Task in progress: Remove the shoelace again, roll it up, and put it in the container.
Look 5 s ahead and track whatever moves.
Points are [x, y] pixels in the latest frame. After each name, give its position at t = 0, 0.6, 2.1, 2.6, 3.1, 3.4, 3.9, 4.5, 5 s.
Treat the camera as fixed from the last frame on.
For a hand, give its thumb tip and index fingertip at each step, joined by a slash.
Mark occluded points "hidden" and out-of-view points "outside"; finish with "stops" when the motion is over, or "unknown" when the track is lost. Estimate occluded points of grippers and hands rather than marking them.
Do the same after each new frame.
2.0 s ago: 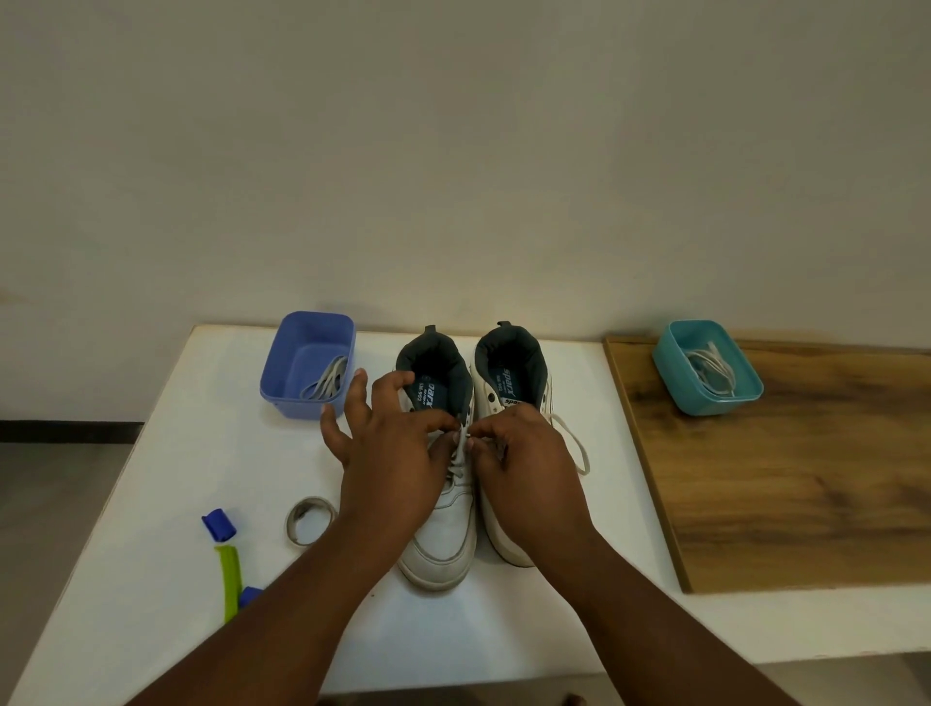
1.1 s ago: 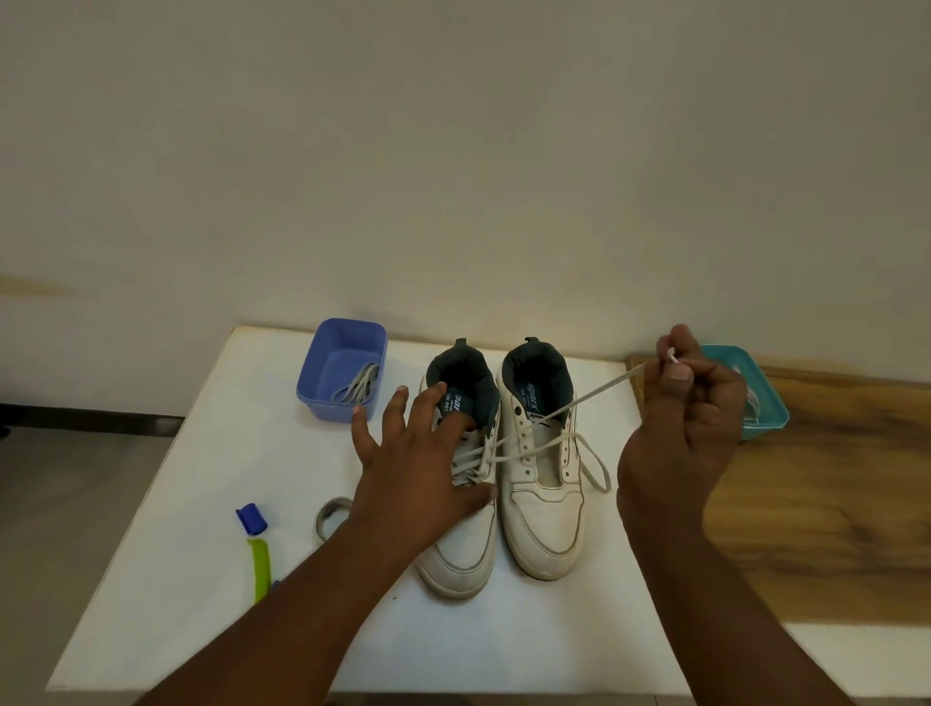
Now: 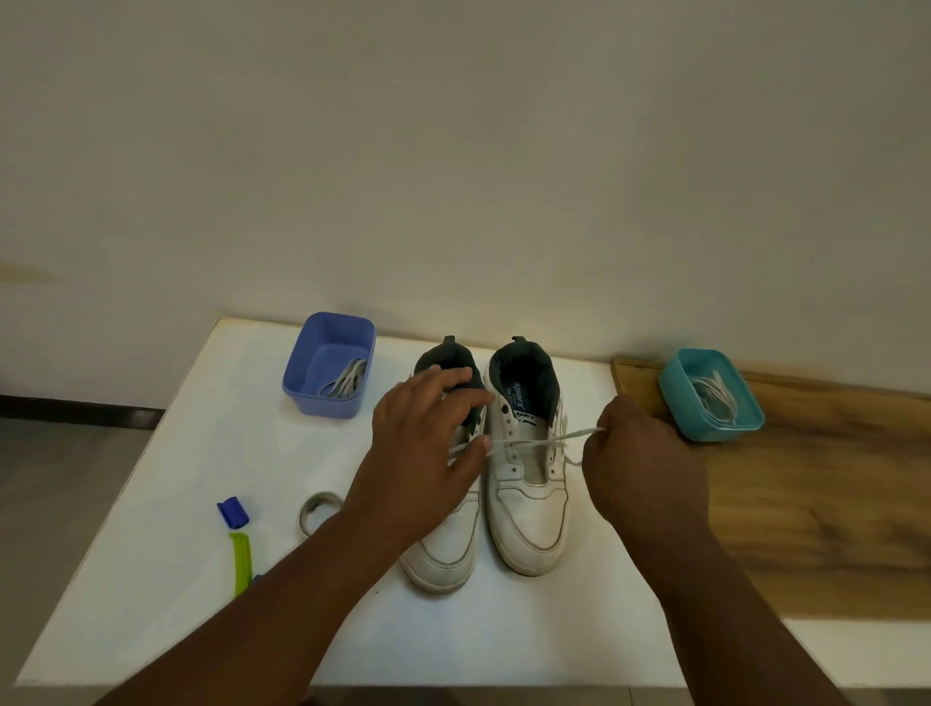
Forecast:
white shoelace: [516, 444] [471, 435] [438, 462] [433, 463] [436, 455] [447, 460] [441, 455] [440, 455] [448, 466]
left hand: [487, 434]/[489, 392] [454, 383]/[489, 414] [401, 427]/[412, 429] [425, 444]/[422, 439] [375, 387]/[385, 397] [352, 364]/[354, 368] [383, 406]/[386, 426] [425, 398]/[434, 408] [450, 415]/[453, 450]
right hand: [608, 428]/[606, 429] [484, 484]/[455, 481] [456, 442]/[455, 446] [442, 444]/[432, 438] [485, 433]/[460, 414] [487, 457]/[470, 412] [497, 452]/[482, 393] [533, 404]/[521, 377] [486, 418]/[475, 394]

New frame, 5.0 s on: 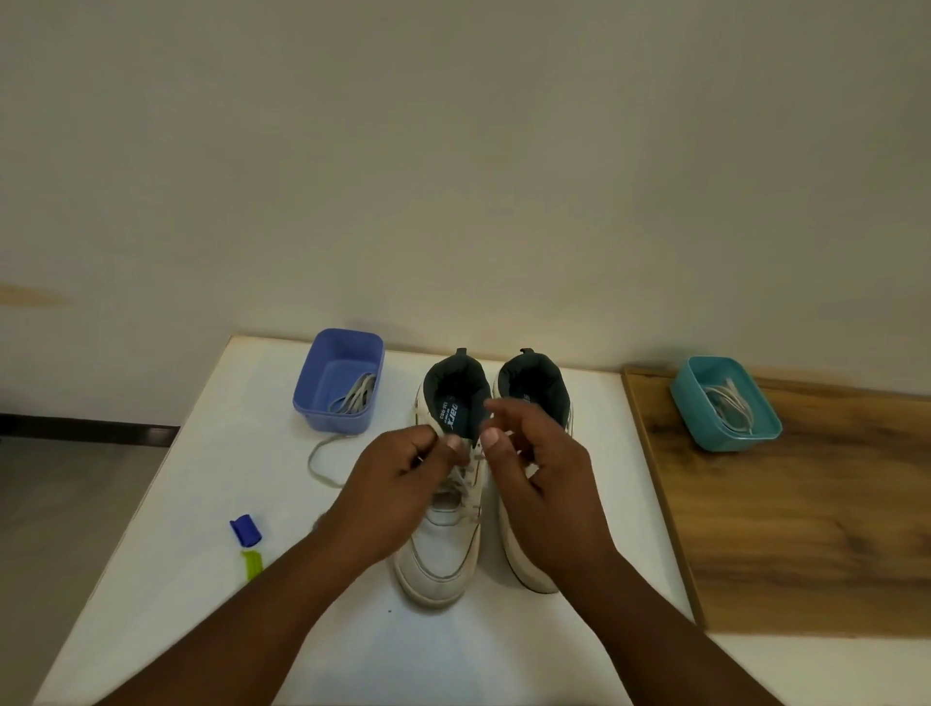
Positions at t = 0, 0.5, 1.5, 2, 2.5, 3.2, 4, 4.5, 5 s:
white shoelace: [457, 480] [472, 465] [439, 470] [442, 476] [440, 478] [444, 468] [448, 472] [426, 464] [430, 476]
left hand: [457, 429]/[461, 464] [473, 478]/[465, 496] [424, 441]/[424, 430] [431, 445]/[430, 437] [425, 447]/[423, 434] [382, 408]/[395, 413] [417, 464]/[410, 448] [416, 401]/[438, 396] [414, 434]/[408, 410]
right hand: [494, 431]/[483, 408] [489, 432]/[473, 427] [459, 438]/[457, 447] [457, 437]/[455, 451] [451, 442]/[448, 455] [482, 451]/[466, 421] [511, 436]/[493, 404] [435, 472]/[436, 458] [444, 469]/[429, 458]

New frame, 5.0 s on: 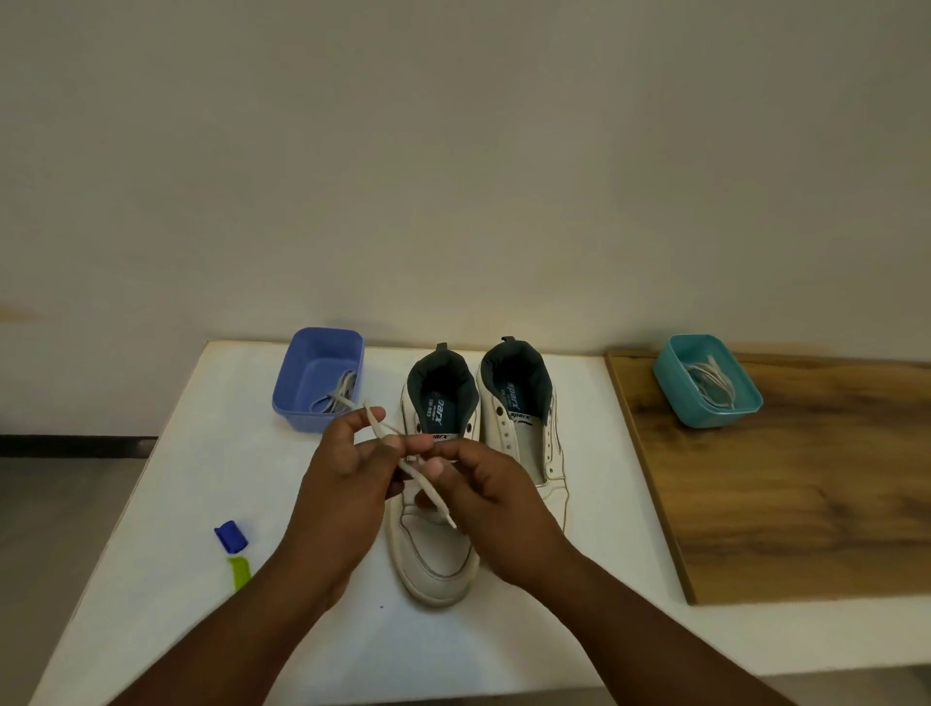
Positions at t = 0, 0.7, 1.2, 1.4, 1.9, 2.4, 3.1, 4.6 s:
white shoelace: [415, 472] [466, 466] [448, 464] [448, 470] [445, 466] [455, 472] [459, 474] [437, 464]
left hand: [396, 430]/[389, 406] [459, 459]/[477, 413] [445, 417]/[453, 418] [469, 407]/[461, 410] [434, 405]/[433, 394] [457, 431]/[451, 424] [464, 429]/[463, 430] [432, 394]/[452, 384]
right hand: [428, 464]/[413, 453] [475, 448]/[455, 448] [473, 420]/[466, 410] [477, 415]/[465, 410] [475, 441]/[448, 415] [483, 447]/[467, 410] [481, 440]/[474, 447] [445, 424]/[428, 432]

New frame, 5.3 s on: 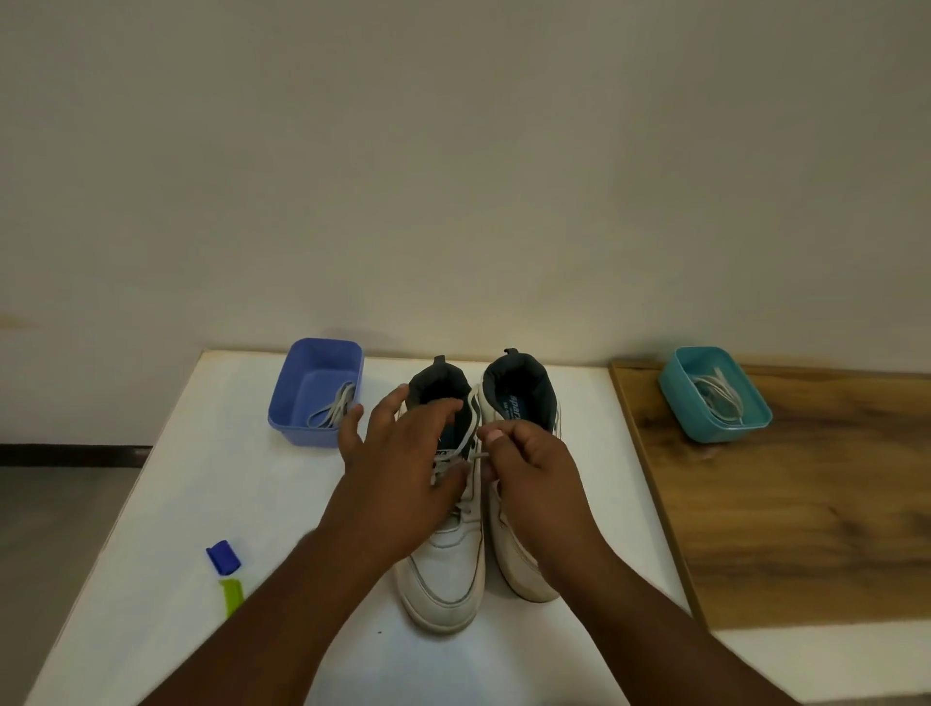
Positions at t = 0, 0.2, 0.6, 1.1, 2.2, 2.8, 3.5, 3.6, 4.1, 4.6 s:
white shoelace: [465, 469] [462, 475] [451, 480] [463, 484] [458, 493] stops
left hand: [467, 453]/[461, 407] [459, 426]/[460, 388] [445, 399]/[468, 406] [465, 444]/[467, 440] [440, 438]/[440, 439] [438, 441]/[432, 433] [455, 436]/[457, 437] [457, 436]/[457, 437] [453, 440]/[457, 434] [459, 438]/[461, 445]
right hand: [496, 428]/[474, 442] [512, 425]/[494, 437] [476, 434]/[475, 403] [477, 435]/[466, 433] [470, 461]/[475, 445] [470, 464]/[474, 442] [478, 454]/[474, 450] stops

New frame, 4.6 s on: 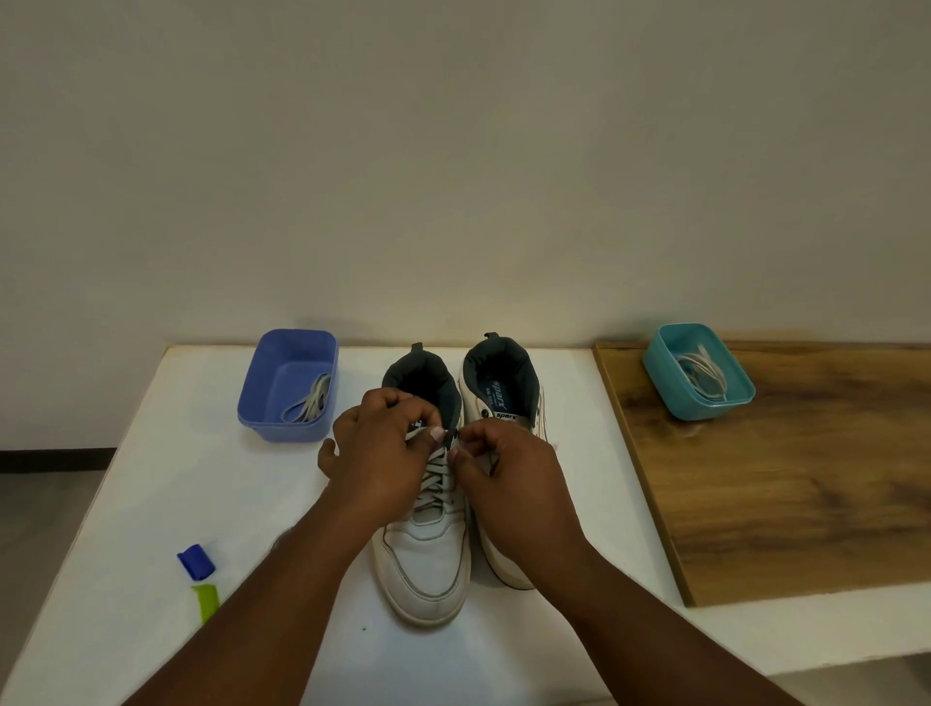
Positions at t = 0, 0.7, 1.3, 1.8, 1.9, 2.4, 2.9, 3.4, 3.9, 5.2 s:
white shoelace: [435, 482] [439, 479] [455, 440] [450, 451] [449, 452] [451, 480] [474, 438] [425, 472] [424, 476] [421, 482]
left hand: [439, 426]/[440, 433] [449, 424]/[446, 429] [460, 431]/[434, 404] [467, 460]/[427, 391] [467, 459]/[425, 391] [458, 418]/[479, 381] [486, 432]/[483, 457] [432, 378]/[454, 391] [412, 384]/[431, 423] [399, 434]/[397, 437]
right hand: [457, 445]/[457, 433] [469, 428]/[461, 434] [540, 399]/[527, 407] [498, 449]/[500, 415] [508, 451]/[512, 419] [493, 397]/[495, 406] [500, 396]/[506, 362] [451, 433]/[450, 421] [450, 406]/[435, 394] [421, 440]/[403, 436]

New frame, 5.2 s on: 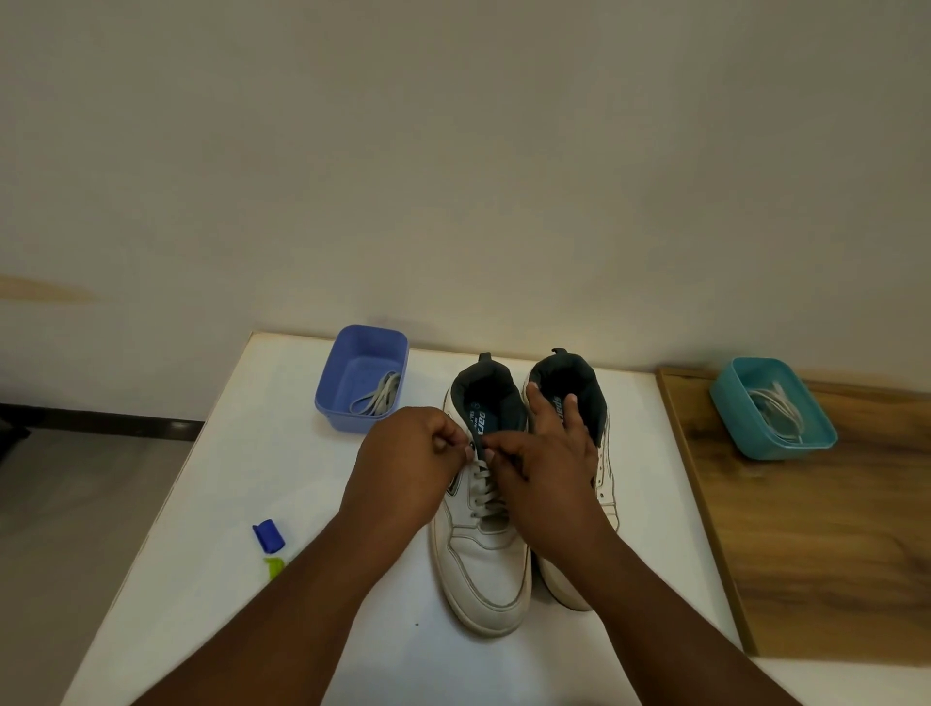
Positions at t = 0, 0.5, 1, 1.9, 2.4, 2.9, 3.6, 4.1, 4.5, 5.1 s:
white shoelace: [484, 488] [482, 487] [484, 487] [492, 472] [492, 479] [490, 488] [481, 507] [496, 481] [490, 492] [494, 480]
left hand: [467, 439]/[464, 441] [468, 436]/[467, 440] [464, 443]/[470, 438] [425, 379]/[439, 388] [464, 439]/[460, 441] [455, 458]/[444, 475] [487, 436]/[487, 419] [494, 439]/[490, 445] [488, 435]/[481, 444] [491, 429]/[487, 436]
right hand: [487, 447]/[470, 441] [488, 447]/[472, 443] [489, 443]/[476, 444] [555, 442]/[541, 417] [553, 430]/[549, 441] [498, 434]/[476, 420] [466, 517]/[463, 519] [542, 413]/[572, 363] [491, 455]/[486, 433] [528, 435]/[515, 417]

